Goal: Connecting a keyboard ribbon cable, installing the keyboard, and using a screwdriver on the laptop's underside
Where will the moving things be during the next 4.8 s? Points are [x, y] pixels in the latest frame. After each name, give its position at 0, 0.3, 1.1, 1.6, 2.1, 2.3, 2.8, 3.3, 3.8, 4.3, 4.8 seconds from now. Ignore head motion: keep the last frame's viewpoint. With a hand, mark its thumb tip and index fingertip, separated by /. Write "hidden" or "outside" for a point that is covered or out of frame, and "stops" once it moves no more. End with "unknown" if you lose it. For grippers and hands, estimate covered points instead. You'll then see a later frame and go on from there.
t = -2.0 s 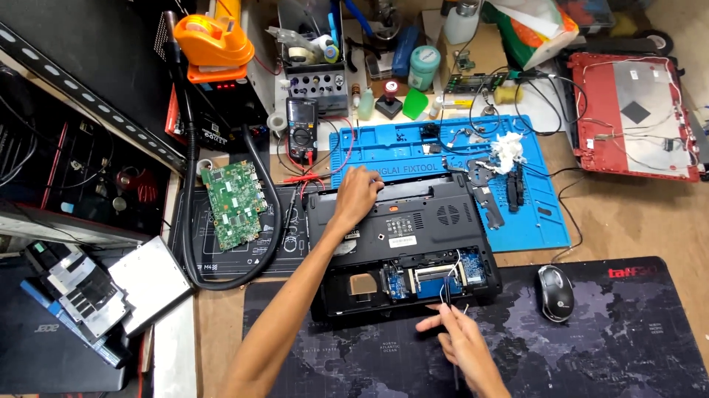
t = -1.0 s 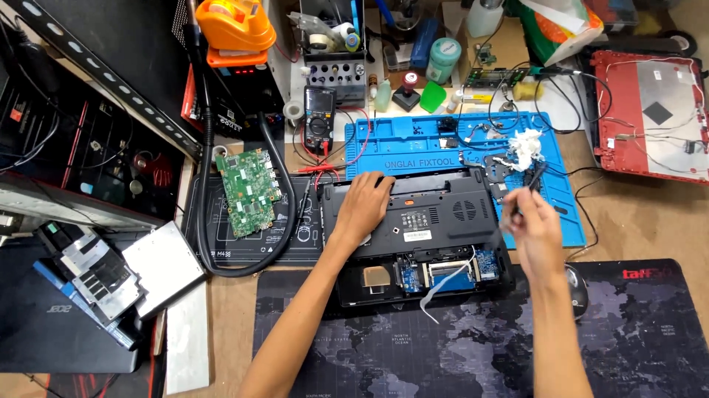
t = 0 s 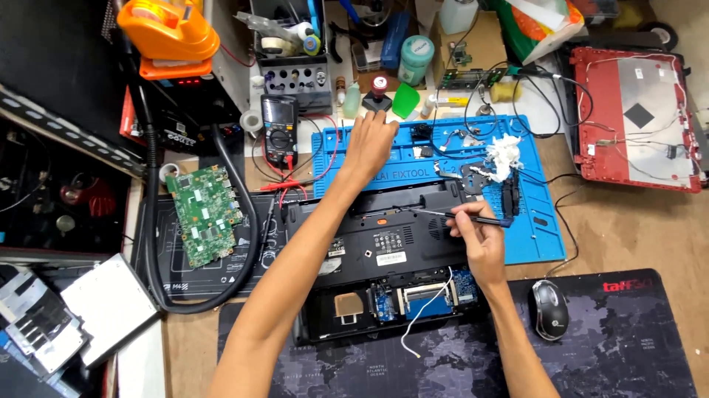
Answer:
dark-handled precision screwdriver: [460, 217] [459, 217] [459, 217] [438, 222] [418, 219] [416, 226] [459, 226] [451, 229] stops
left hand: [387, 134]/[390, 134] [390, 129]/[394, 130] [382, 147]/[383, 144] [343, 241]/[347, 232] [347, 246]/[346, 243] [345, 246]/[347, 240] [351, 224]/[356, 220] [399, 131]/[394, 133] [389, 131]/[390, 137] [387, 132]/[396, 132] [359, 185]/[358, 188]
right hand: [460, 212]/[453, 212] [458, 214]/[452, 212] [460, 213]/[452, 210] [446, 225]/[451, 220] [428, 217]/[427, 211] [431, 223]/[431, 217] [467, 226]/[469, 222] [458, 229]/[458, 226] [460, 226]/[459, 224] [460, 225]/[459, 223] [462, 228]/[465, 223]

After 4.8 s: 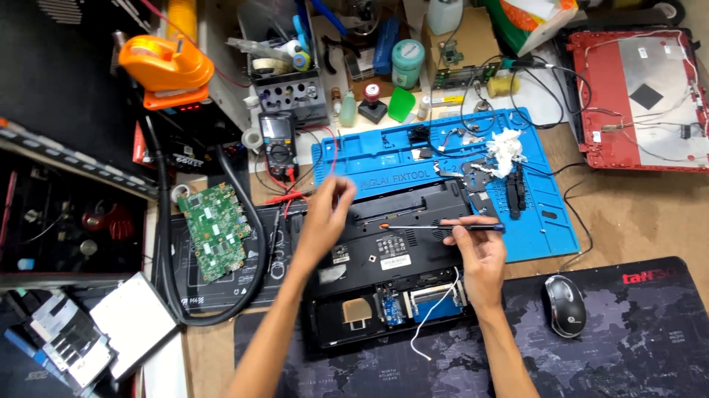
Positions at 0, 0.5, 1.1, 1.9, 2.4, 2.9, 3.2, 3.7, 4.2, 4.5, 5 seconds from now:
dark-handled precision screwdriver: [449, 227] [432, 241] [421, 242] [386, 181] [384, 180] [382, 177] [381, 178] [382, 180] [457, 178] [446, 201] [449, 199]
left hand: [354, 190]/[354, 193] [343, 251]/[345, 254] [345, 253]/[347, 254] [343, 263]/[352, 241] [337, 262]/[355, 245] [339, 266]/[359, 252] [339, 265]/[360, 251] [340, 264]/[360, 251] [345, 254]/[359, 249] [371, 183]/[373, 185] [385, 134]/[388, 133]
right hand: [459, 226]/[463, 221] [447, 242]/[456, 233] [436, 240]/[446, 237] [393, 173]/[405, 154] [382, 168]/[397, 153] [384, 162]/[393, 148] [385, 165]/[393, 152] [379, 171]/[393, 157] [461, 170]/[503, 155] [464, 189]/[495, 173] [462, 192]/[495, 174]

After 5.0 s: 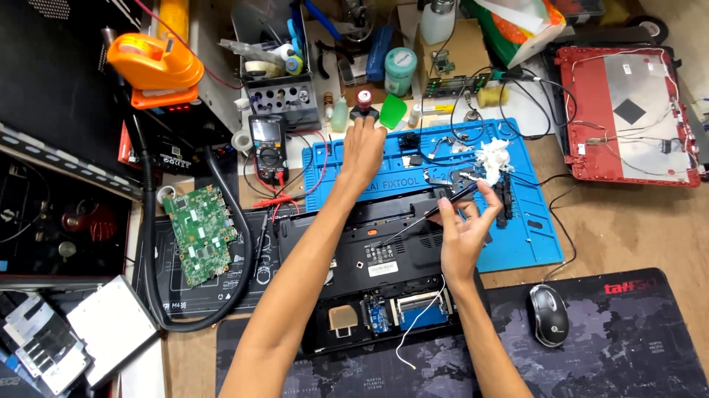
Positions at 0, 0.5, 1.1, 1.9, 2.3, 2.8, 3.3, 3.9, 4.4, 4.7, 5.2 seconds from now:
dark-handled precision screwdriver: [436, 209] [436, 211] [435, 214] [395, 232] [395, 234] [400, 234] [397, 234] [370, 212] [237, 212] [242, 209] [235, 206]
left hand: [376, 142]/[379, 140] [374, 142]/[378, 137] [354, 196]/[349, 197] [332, 262]/[332, 261] [334, 263]/[335, 264] [335, 263]/[334, 268] [307, 260]/[310, 244] [287, 263]/[250, 234] stops
right hand: [449, 202]/[483, 185] [450, 203]/[484, 187] [448, 205]/[483, 189] [409, 224]/[440, 210] [415, 224]/[446, 212] [416, 225]/[448, 215] [416, 225]/[444, 212] [383, 205]/[413, 188] [251, 212]/[239, 195] [248, 209]/[240, 191] [233, 204]/[230, 190]

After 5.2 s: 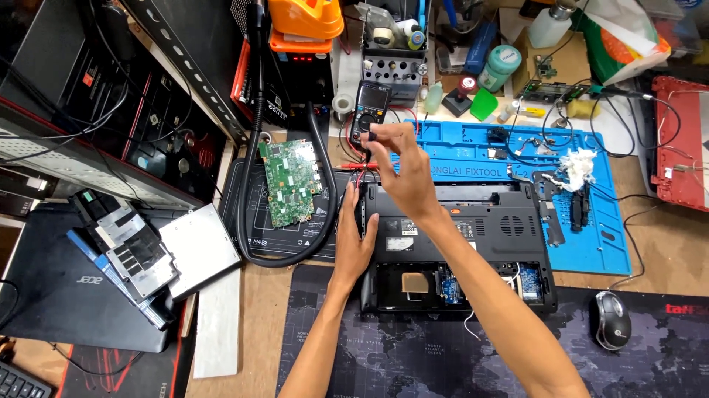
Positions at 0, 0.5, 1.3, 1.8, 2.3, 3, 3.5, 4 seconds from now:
dark-handled precision screwdriver: [369, 148] [368, 148] [362, 148] [364, 150] [363, 153] [446, 154] [507, 203] [508, 198]
left hand: [377, 217]/[351, 183] [376, 216]/[351, 182] [376, 215]/[351, 182] [377, 216]/[353, 182] [378, 217]/[354, 184] [377, 218]/[366, 189] [391, 213]/[394, 198] [449, 143]/[456, 138]
right hand: [365, 146]/[371, 131] [370, 147]/[371, 131] [358, 153]/[371, 138] [363, 152]/[370, 141] [361, 158]/[365, 142] [439, 152]/[472, 130] [522, 182]/[545, 167] [522, 183]/[545, 168]

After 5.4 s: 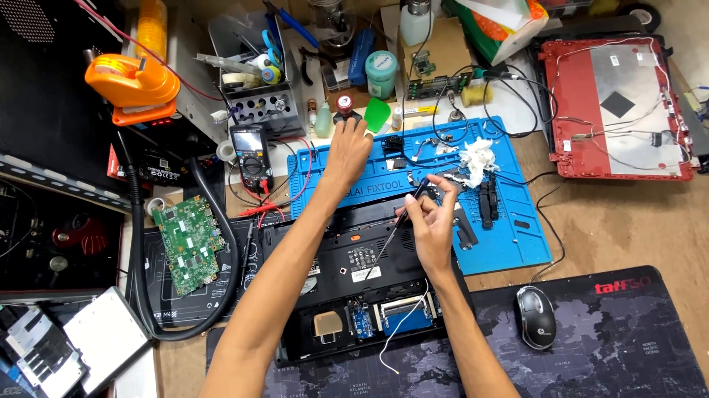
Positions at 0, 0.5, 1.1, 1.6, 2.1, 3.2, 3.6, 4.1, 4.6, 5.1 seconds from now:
dark-handled precision screwdriver: [403, 213] [406, 214] [406, 217] [375, 236] [376, 235] [419, 188] [426, 183] [422, 181] stops
left hand: [363, 141]/[364, 141] [372, 148]/[369, 143] [311, 266]/[306, 269] [313, 272]/[311, 263] [310, 273]/[312, 265] [323, 272]/[314, 250] [322, 272]/[314, 250] [322, 272]/[319, 256] stops
right hand: [411, 198]/[429, 177] [414, 197]/[435, 176] [420, 200]/[447, 183] [390, 225]/[421, 208] [392, 227]/[423, 212] [428, 179]/[441, 164] [426, 175]/[447, 162] [429, 166]/[442, 157] [415, 168]/[432, 156] [421, 165]/[437, 158]

